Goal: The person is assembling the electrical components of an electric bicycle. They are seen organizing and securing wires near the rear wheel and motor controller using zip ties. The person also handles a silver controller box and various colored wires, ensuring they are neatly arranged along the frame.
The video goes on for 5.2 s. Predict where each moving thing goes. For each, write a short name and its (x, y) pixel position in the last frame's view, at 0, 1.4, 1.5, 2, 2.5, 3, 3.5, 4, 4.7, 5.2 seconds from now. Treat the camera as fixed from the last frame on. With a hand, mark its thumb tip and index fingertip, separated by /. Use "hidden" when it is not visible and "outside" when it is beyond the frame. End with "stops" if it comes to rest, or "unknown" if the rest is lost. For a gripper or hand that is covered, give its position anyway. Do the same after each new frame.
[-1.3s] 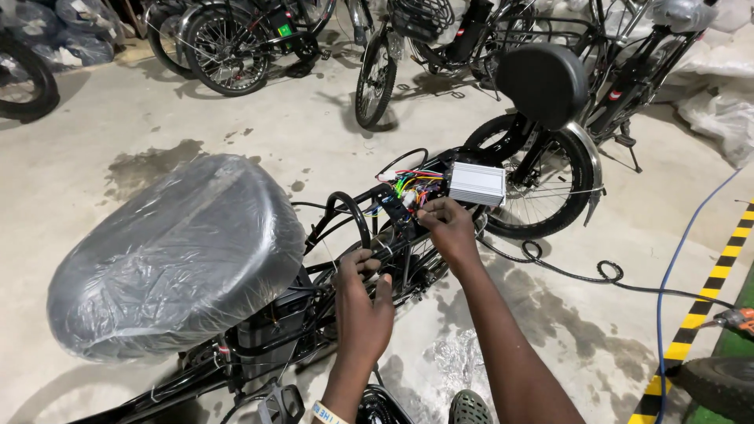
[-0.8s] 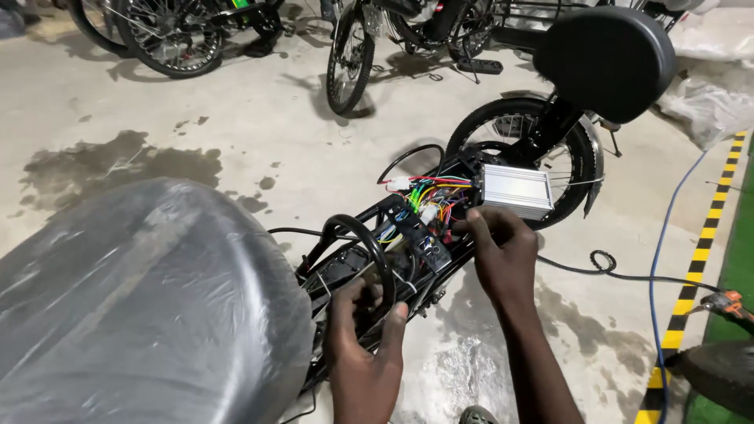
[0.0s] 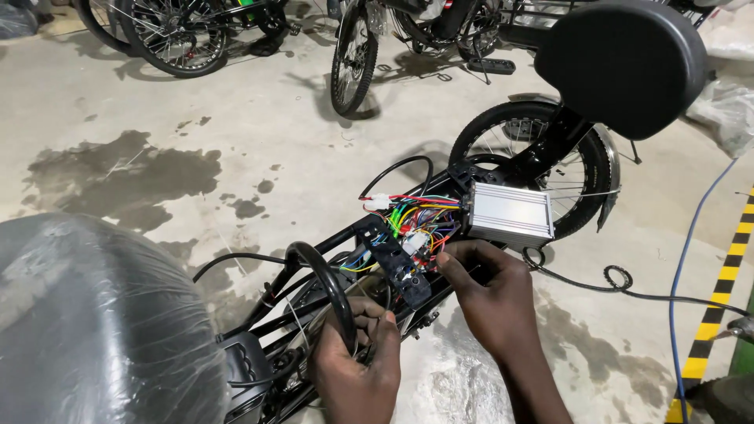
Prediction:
left hand: (384, 321)/(382, 320) (388, 322)/(377, 315) (387, 322)/(378, 315) (379, 314)/(376, 297) (388, 321)/(403, 304) (399, 334)/(399, 296) (395, 326)/(398, 296) stops
right hand: (441, 256)/(439, 261) (451, 273)/(436, 246) (449, 272)/(440, 245) (468, 272)/(452, 253) (450, 278)/(435, 272) (427, 264)/(432, 265) (444, 260)/(444, 255) (452, 263)/(454, 270) (433, 249)/(443, 255) (433, 252)/(448, 250)

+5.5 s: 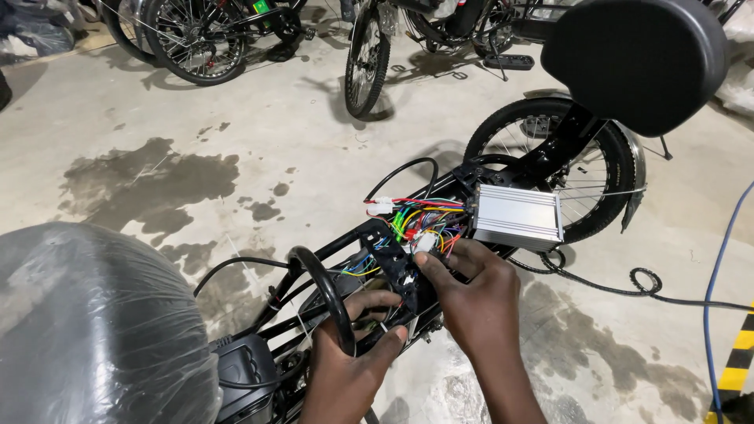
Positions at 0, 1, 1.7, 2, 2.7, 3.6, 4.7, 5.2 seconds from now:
silver controller box: (518, 216) (518, 216) (518, 216) (518, 216) (505, 235) (536, 238) (552, 238) (528, 218)
left hand: (400, 332)/(398, 303) (405, 331)/(386, 284) (396, 322)/(393, 288) (381, 308)/(381, 291) (379, 312)/(380, 314) (380, 313)/(382, 316) (389, 314)/(387, 311) (391, 314)/(386, 313)
right hand: (418, 256)/(432, 250) (442, 252)/(459, 262) (442, 261)/(438, 254) (488, 241)/(489, 248) (502, 255)/(541, 214) (564, 223)/(583, 219) (607, 225)/(602, 234) (535, 237)/(572, 215)

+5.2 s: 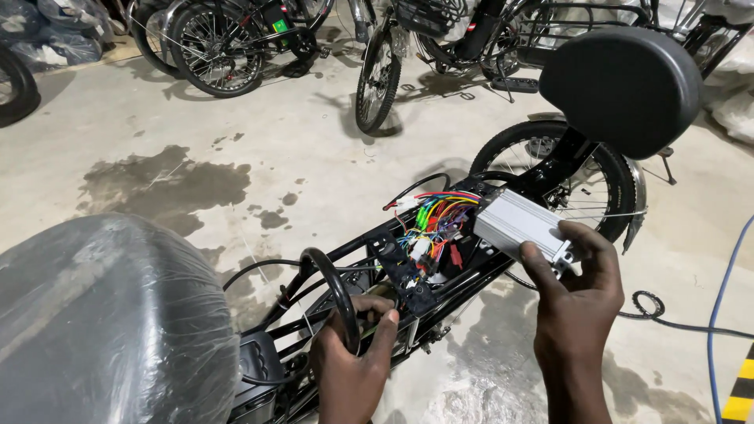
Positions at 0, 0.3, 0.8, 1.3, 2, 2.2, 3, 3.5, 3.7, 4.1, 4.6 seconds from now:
silver controller box: (522, 231) (522, 233) (512, 238) (492, 238) (485, 232) (493, 229) (501, 227) (510, 244) (511, 244) (513, 240) (506, 222)
left hand: (391, 316)/(387, 314) (390, 314)/(387, 314) (388, 315)/(387, 314) (388, 313)/(387, 313) (387, 314)/(385, 316) (387, 316)/(382, 316) (380, 322)/(368, 326) (379, 328)/(371, 319) (376, 335)/(377, 299) (325, 289)/(369, 273) (391, 290)/(379, 281)
right hand: (528, 248)/(562, 229) (511, 254)/(551, 239) (494, 255)/(538, 247) (476, 259)/(516, 262) (464, 249)/(501, 260) (474, 246)/(519, 245) (501, 255)/(543, 212) (527, 284)/(525, 223) (528, 285)/(522, 224) (522, 273)/(539, 226) (496, 256)/(539, 208)

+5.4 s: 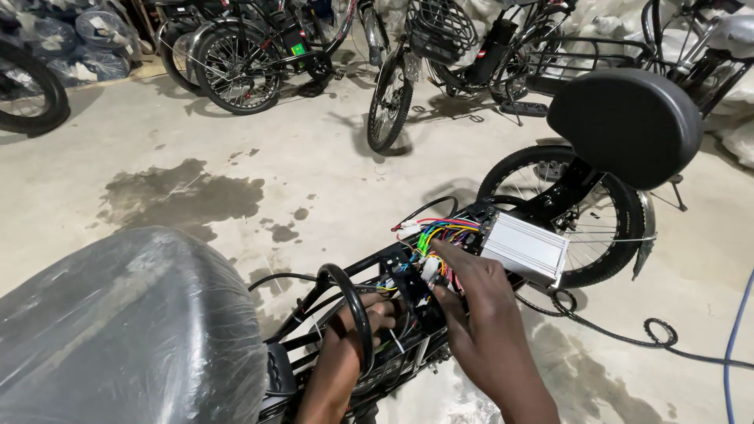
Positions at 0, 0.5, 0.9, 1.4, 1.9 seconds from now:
left hand: (382, 308)/(388, 297) (369, 316)/(387, 307) stops
right hand: (446, 294)/(435, 245) (460, 286)/(449, 256) (466, 287)/(448, 267) (456, 287)/(449, 274) (456, 288)/(444, 270)

